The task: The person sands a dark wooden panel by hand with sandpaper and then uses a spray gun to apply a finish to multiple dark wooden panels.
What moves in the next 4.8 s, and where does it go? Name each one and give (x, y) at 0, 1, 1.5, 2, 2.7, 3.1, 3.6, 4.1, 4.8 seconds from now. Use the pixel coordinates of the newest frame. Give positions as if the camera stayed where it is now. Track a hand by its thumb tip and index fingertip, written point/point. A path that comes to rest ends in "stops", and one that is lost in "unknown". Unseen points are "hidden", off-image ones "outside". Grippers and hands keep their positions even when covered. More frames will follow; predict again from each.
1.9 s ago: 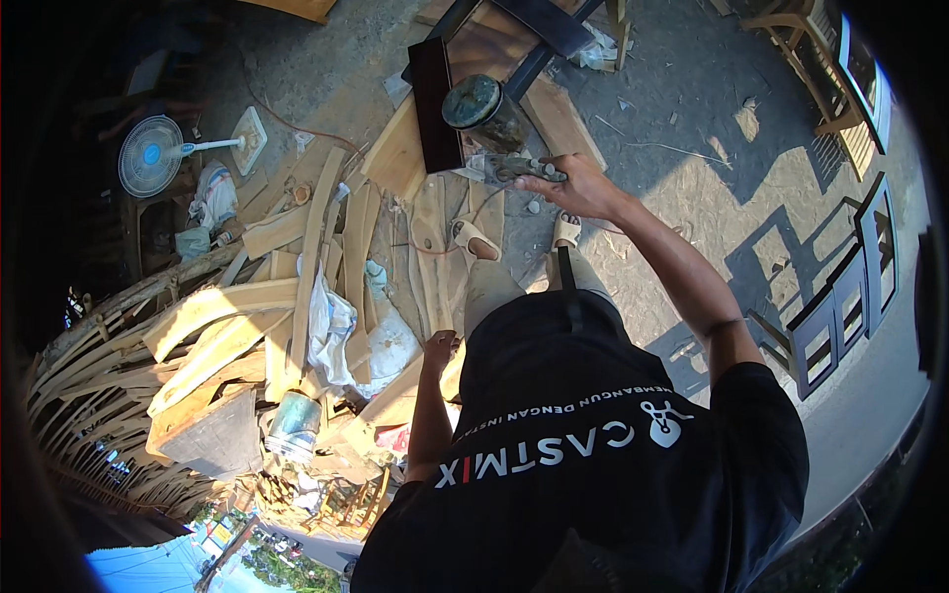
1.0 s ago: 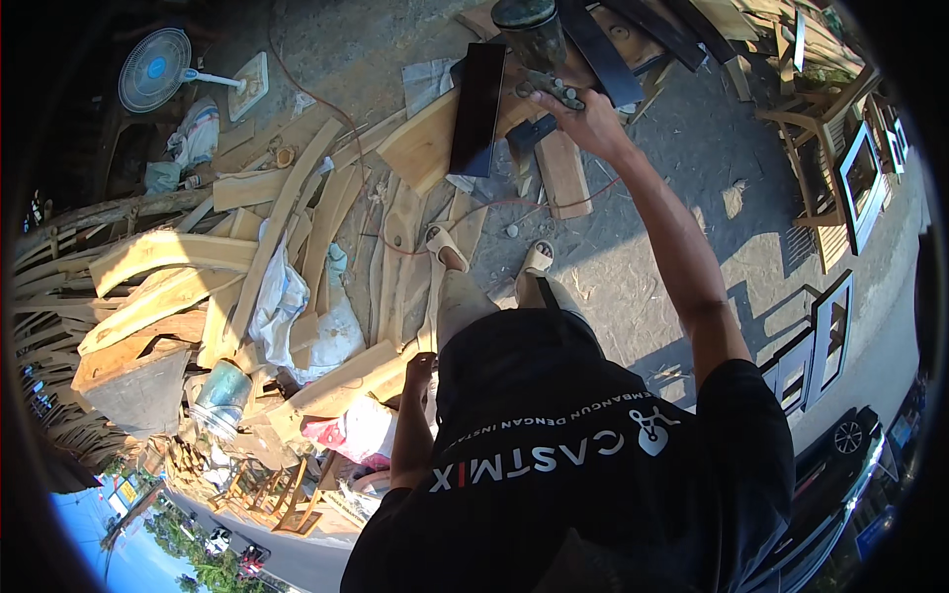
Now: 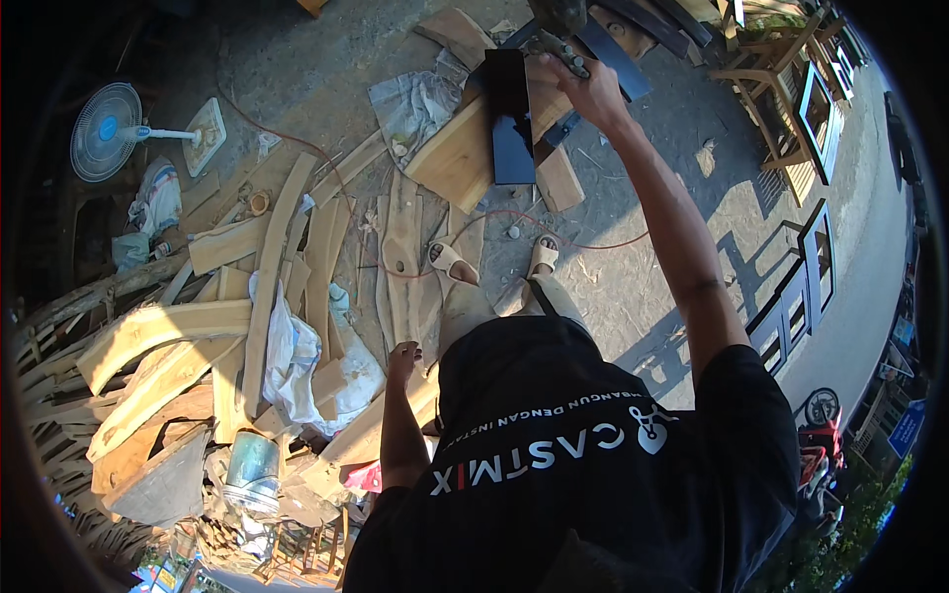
spray gun with paint cup: (559, 36) (544, 194) (571, 221) (597, 155) (584, 34) (579, 47) (613, 130) (493, 140) outside
red air hose: (504, 212) (617, 240) (658, 287) (676, 259) (601, 190) (597, 190) (515, 224) (479, 288) (286, 61)
left hand: (415, 343)/(417, 343) (380, 347)/(382, 347) (410, 364)/(409, 364) (410, 359)/(409, 360) (489, 369)/(489, 369) (497, 350)/(497, 350) (448, 286)/(448, 284) (455, 249)/(469, 243) (357, 91)/(364, 93)
right hand: (539, 64)/(554, 69) (530, 233)/(543, 231) (555, 260)/(566, 257) (596, 187)/(595, 191) (582, 54)/(579, 72) (585, 74)/(582, 87) (604, 157)/(597, 158) (466, 176)/(463, 188) (357, 14)/(370, 30)

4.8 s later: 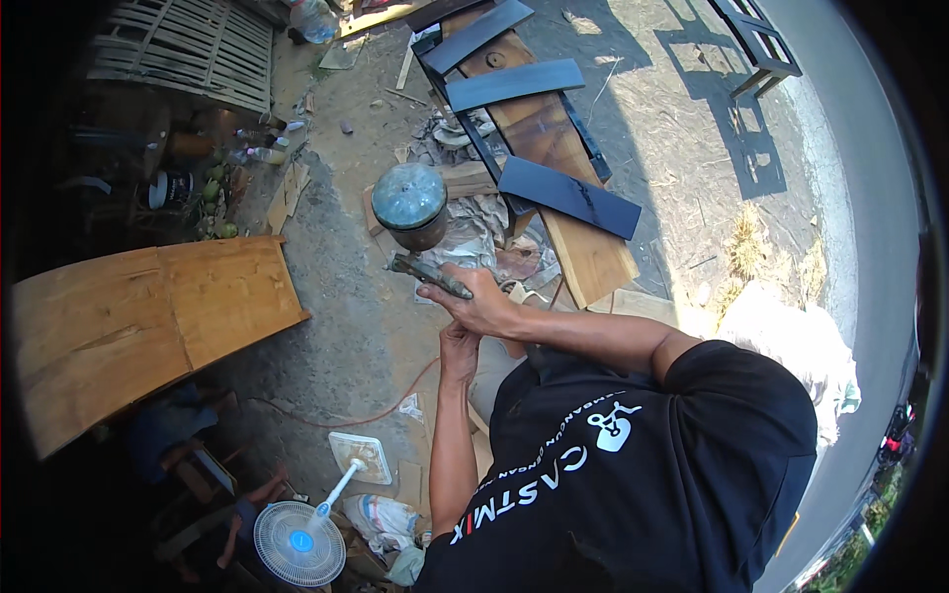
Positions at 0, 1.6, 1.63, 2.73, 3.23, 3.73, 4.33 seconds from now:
spray gun with paint cup: (418, 249) (516, 188) (505, 185) (463, 151) (435, 192) (447, 185) (459, 150)
red air hose: (423, 374) (378, 263) (365, 254) (368, 181) (354, 221) (336, 168) (403, 292)
left hand: (482, 318)/(486, 312) (288, 173)/(291, 175) (290, 166)/(293, 169) (351, 43)/(355, 47) (364, 37)/(367, 40) (445, 52)/(454, 48) (485, 91)/(505, 72)
right hand: (424, 292)/(440, 284) (484, 176)/(486, 209) (473, 167)/(476, 199) (458, 123)/(452, 153) (438, 156)/(432, 179) (415, 164)/(413, 171) (421, 160)/(438, 170)

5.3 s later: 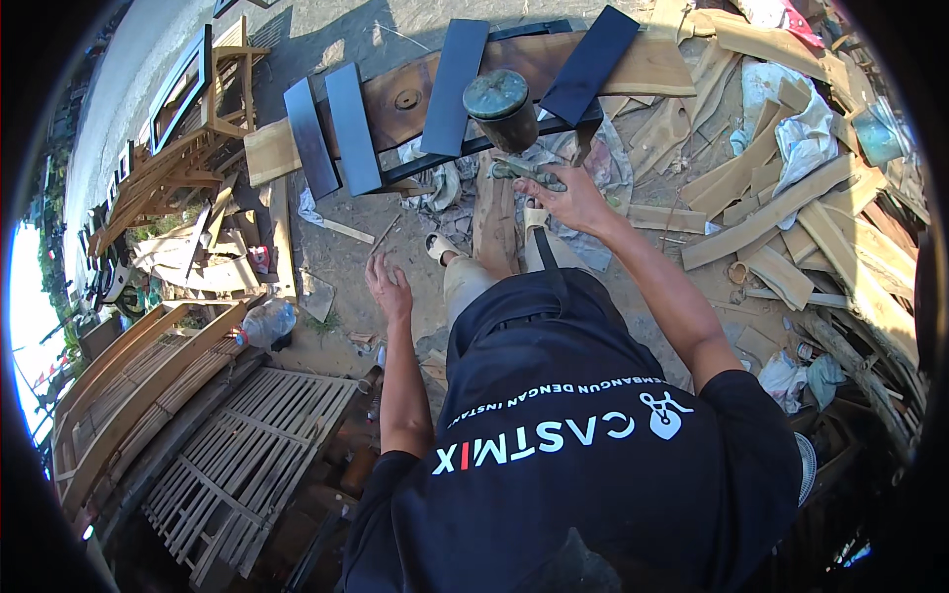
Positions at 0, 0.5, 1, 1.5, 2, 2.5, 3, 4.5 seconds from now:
spray gun with paint cup: (515, 148) (542, 50) (549, 20) (508, 124) (522, 39) (513, 49) (473, 139) (531, 95)
red air hose: (652, 245) (619, 209) (619, 199) (610, 254) (604, 217) (584, 232) (549, 278) (607, 258)
left hand: (396, 267)/(382, 251) (407, 297)/(392, 283) (401, 289)/(384, 275) (411, 291)/(396, 277) (410, 294)/(396, 282) (398, 302)/(385, 290) (384, 284)/(371, 271) (375, 268)/(363, 254)
right hand: (520, 187)/(528, 176) (525, 78)/(547, 90) (527, 44)/(556, 49) (508, 166)/(528, 156) (503, 69)/(536, 80) (496, 79)/(529, 96) (464, 177)/(489, 181) (524, 127)/(532, 125)

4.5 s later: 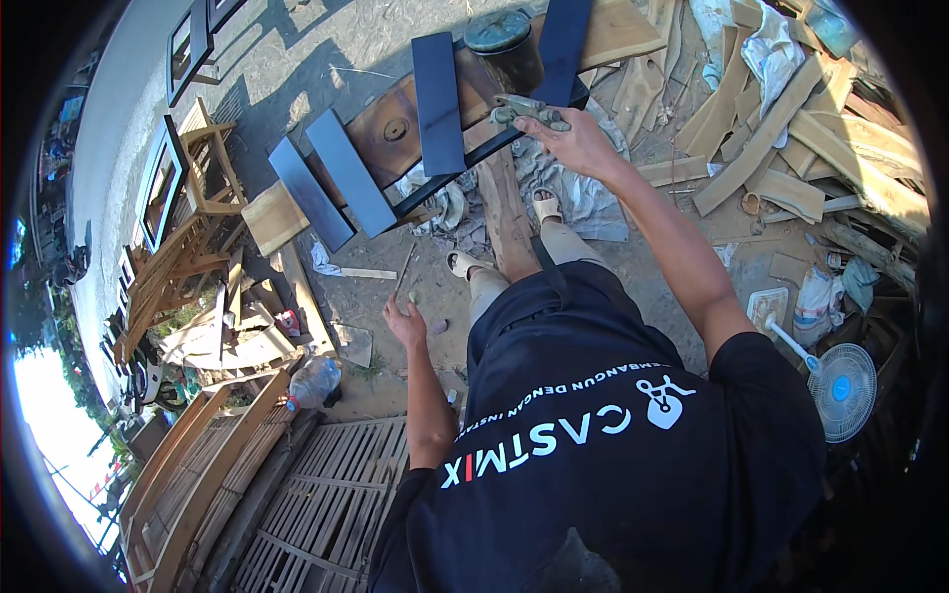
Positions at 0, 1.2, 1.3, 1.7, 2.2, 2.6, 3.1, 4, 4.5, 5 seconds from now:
spray gun with paint cup: (517, 92) (487, 213) (478, 219) (482, 228) (489, 231) (493, 185) (509, 29) outside (547, 123) outside
red air hose: (638, 230) (625, 290) (620, 311) (602, 327) (606, 333) (631, 318) (684, 224) (633, 152) (742, 150) (803, 125)
left hand: (409, 302)/(393, 292) (353, 298)/(344, 285) (339, 296)/(331, 282) (323, 297)/(317, 284) (316, 283)/(311, 268) (328, 285)/(323, 270) (393, 317)/(383, 306) (504, 339)/(487, 336) (574, 351)/(557, 348) (674, 195)/(654, 176)
right hand: (522, 125)/(527, 121) (461, 251)/(487, 243) (449, 252)/(475, 246) (447, 251)/(482, 252) (450, 251)/(483, 252) (462, 218)/(498, 207) (493, 69)/(522, 68) (485, 25)/(511, 25) (575, 159)/(567, 153) (772, 26)/(740, 26)

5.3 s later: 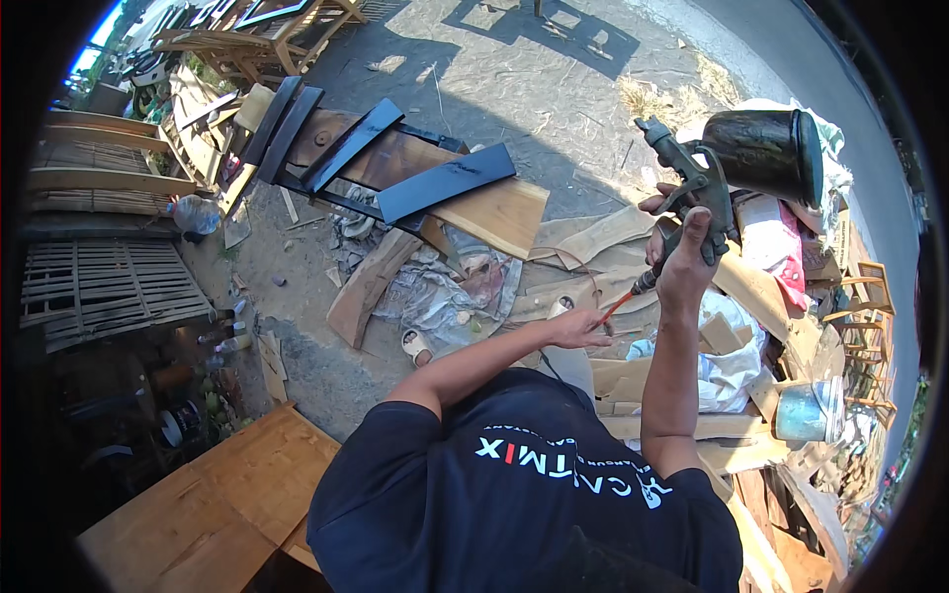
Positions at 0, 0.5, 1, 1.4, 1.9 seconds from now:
spray gun with paint cup: (709, 170) (758, 148) (582, 64) (444, 70) (429, 62)
red air hose: (615, 307) (661, 276) (618, 214) (572, 183) (578, 123)
left hand: (600, 342)/(603, 324) (562, 282)/(558, 280) (552, 293)/(546, 298) (565, 297)/(564, 306) (617, 227)/(617, 236)
right hand: (705, 205)/(665, 187) (756, 167)/(736, 167) (589, 86)/(585, 101) (461, 80)/(468, 90) (451, 65)/(440, 72)

